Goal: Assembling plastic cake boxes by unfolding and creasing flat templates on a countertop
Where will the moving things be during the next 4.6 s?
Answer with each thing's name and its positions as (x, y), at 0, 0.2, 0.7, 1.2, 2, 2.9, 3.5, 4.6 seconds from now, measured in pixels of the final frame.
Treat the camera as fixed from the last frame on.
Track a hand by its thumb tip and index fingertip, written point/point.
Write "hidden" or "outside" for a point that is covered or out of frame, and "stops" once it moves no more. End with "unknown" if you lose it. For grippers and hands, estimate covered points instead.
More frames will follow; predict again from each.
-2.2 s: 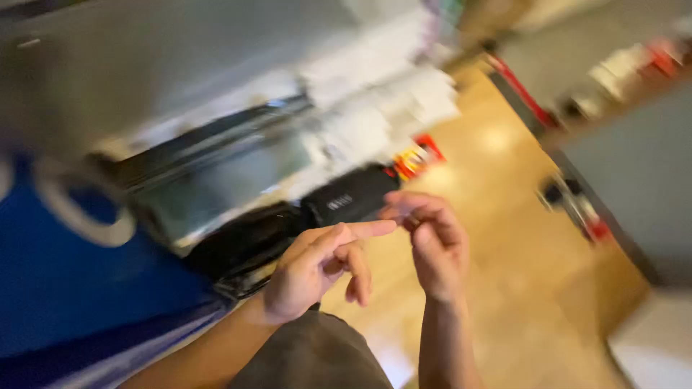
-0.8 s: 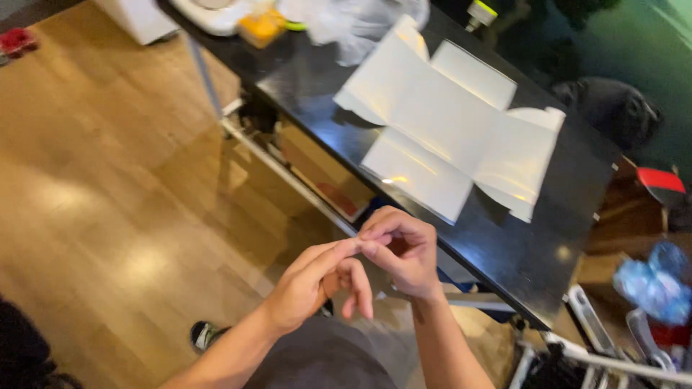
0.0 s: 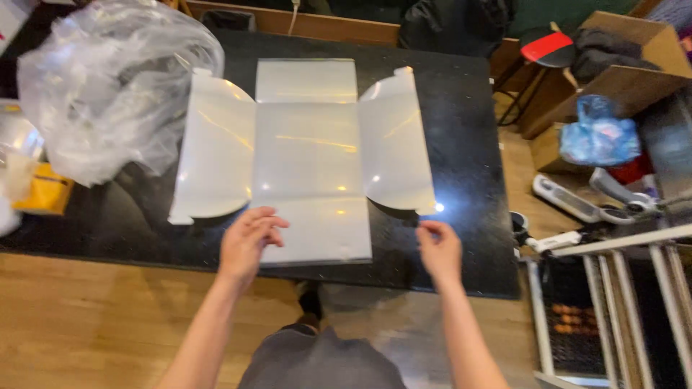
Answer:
translucent plastic cake box template: (306, 153) (311, 155) (311, 160) (318, 158) (349, 175) (314, 184) (319, 177) (314, 178)
left hand: (269, 224)/(274, 212) (270, 182)/(281, 171) (211, 198)/(180, 192) (216, 194)/(194, 195) (232, 205)/(205, 197) (273, 152)/(252, 135) (362, 116)/(358, 109) (379, 150)/(368, 126)
right hand: (419, 231)/(423, 225) (427, 199)/(442, 195) (417, 180)/(435, 169) (418, 170)/(445, 149) (463, 165)/(458, 138) (330, 149)/(353, 127) (340, 152)/(349, 125) (357, 224)/(381, 185)

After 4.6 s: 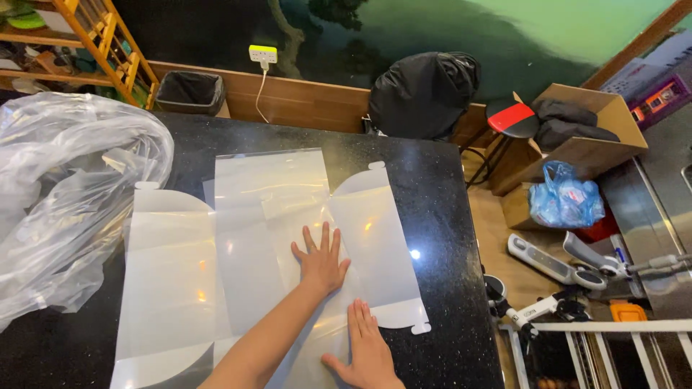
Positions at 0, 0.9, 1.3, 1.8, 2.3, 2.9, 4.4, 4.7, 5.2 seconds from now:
translucent plastic cake box template: (276, 286) (280, 322) (279, 310) (290, 288) (291, 285) (286, 290) (287, 272) (286, 284) (298, 279)
left hand: (348, 260)/(336, 231) (164, 364)/(119, 355) (239, 307)/(239, 304) (276, 291)/(221, 249) (261, 285)/(242, 250) (294, 338)/(243, 310) (307, 369)/(245, 332) (286, 364)/(254, 333) (259, 296)/(248, 297)
right hand: (324, 358)/(351, 306) (295, 301)/(302, 285) (279, 259)/(282, 264) (293, 261)/(309, 251) (194, 282)/(213, 242) (276, 245)/(279, 226) (213, 266)/(213, 236) (208, 263)/(216, 233) (340, 255)/(360, 254)

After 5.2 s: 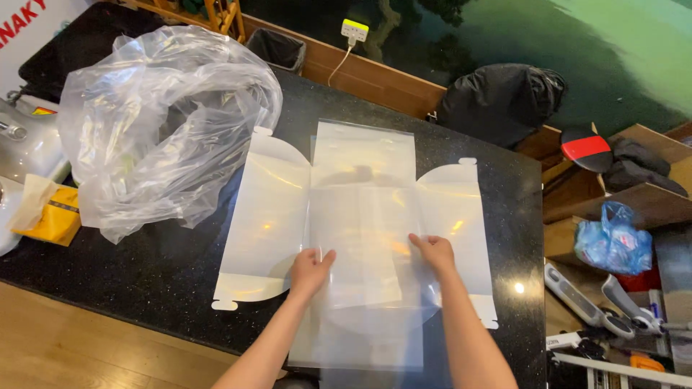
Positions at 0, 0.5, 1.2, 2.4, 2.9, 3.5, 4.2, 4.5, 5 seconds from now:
translucent plastic cake box template: (368, 249) (390, 268) outside hidden hidden hidden hidden hidden hidden
left hand: (336, 254)/(320, 253) (322, 282)/(302, 241) outside unknown
right hand: (410, 237)/(425, 241) (453, 253)/(455, 252) outside unknown

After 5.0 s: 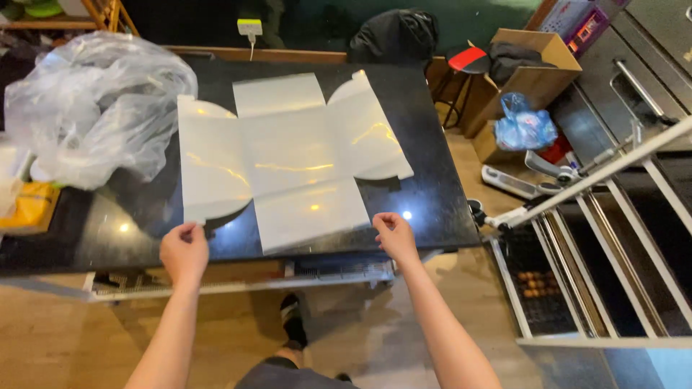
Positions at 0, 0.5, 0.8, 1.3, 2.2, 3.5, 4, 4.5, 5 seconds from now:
translucent plastic cake box template: (294, 151) (292, 153) (295, 151) (297, 146) (292, 169) (288, 165) (289, 160) (295, 162) (295, 165)
left hand: (199, 228)/(195, 227) (201, 194)/(185, 206) (208, 191)/(182, 190) (224, 175)/(206, 164) (220, 200)/(208, 193) (286, 122)/(285, 110) (289, 124)/(285, 111) (273, 107)/(269, 95) (232, 142)/(230, 140)
right hand: (373, 220)/(376, 219) (395, 166)/(415, 160) (384, 164)/(407, 155) (385, 157)/(405, 147) (364, 132)/(365, 132) (291, 130)/(304, 112) (312, 196)/(329, 160) (321, 214)/(336, 178) (314, 168)/(314, 145)

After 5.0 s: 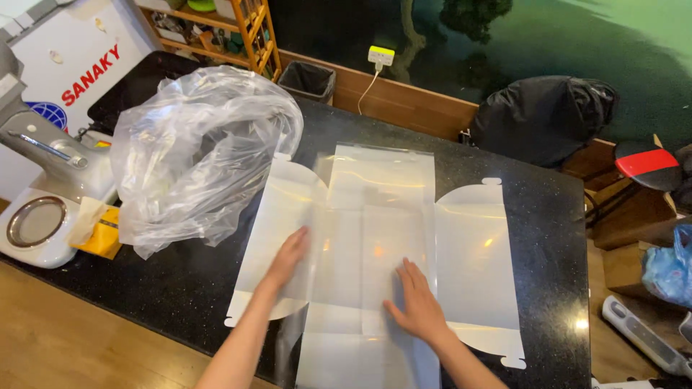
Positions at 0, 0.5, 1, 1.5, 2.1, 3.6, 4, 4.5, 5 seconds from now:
translucent plastic cake box template: (368, 270) (379, 267) (379, 256) (380, 257) (373, 268) outside outside hidden hidden
left hand: (306, 241)/(306, 229) (375, 250)/(337, 209) (355, 245)/(347, 210) (362, 328)/(323, 268) (348, 357)/(312, 316) outside outside unknown
right hand: (388, 303)/(398, 270) (404, 267)/(406, 257) (313, 222)/(327, 203) (309, 230)/(331, 201) (381, 245)/(382, 237) outside outside outside unknown

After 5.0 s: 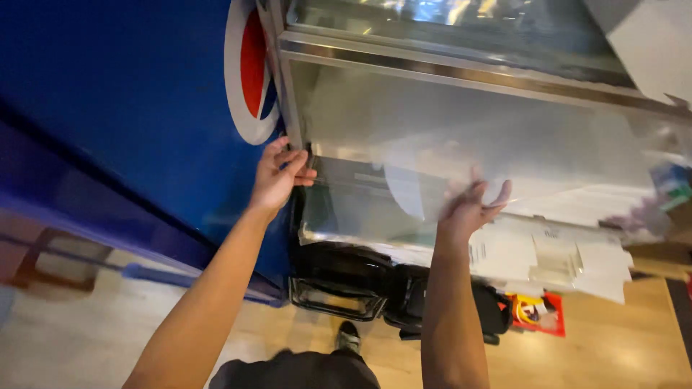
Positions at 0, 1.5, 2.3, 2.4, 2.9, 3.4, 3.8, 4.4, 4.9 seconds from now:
translucent plastic cake box template: (476, 162) (458, 113) (455, 105) (453, 114) (454, 137) (484, 197) (518, 210) (479, 139) (442, 125)
left hand: (304, 152)/(288, 141) (280, 278)/(283, 276) (228, 345)/(232, 343) (249, 329)/(251, 327) (320, 221)/(320, 218) (389, 84)/(372, 62) (421, 108)/(401, 79) (388, 120)/(391, 104) (338, 231)/(332, 211)
right hand: (483, 185)/(507, 185) (450, 117)/(447, 121) (423, 136)/(442, 122) (427, 133)/(447, 123) (467, 172)/(486, 176) (517, 258)/(546, 256) (531, 266)/(559, 264) (465, 143)/(492, 142) (425, 132)/(456, 129)

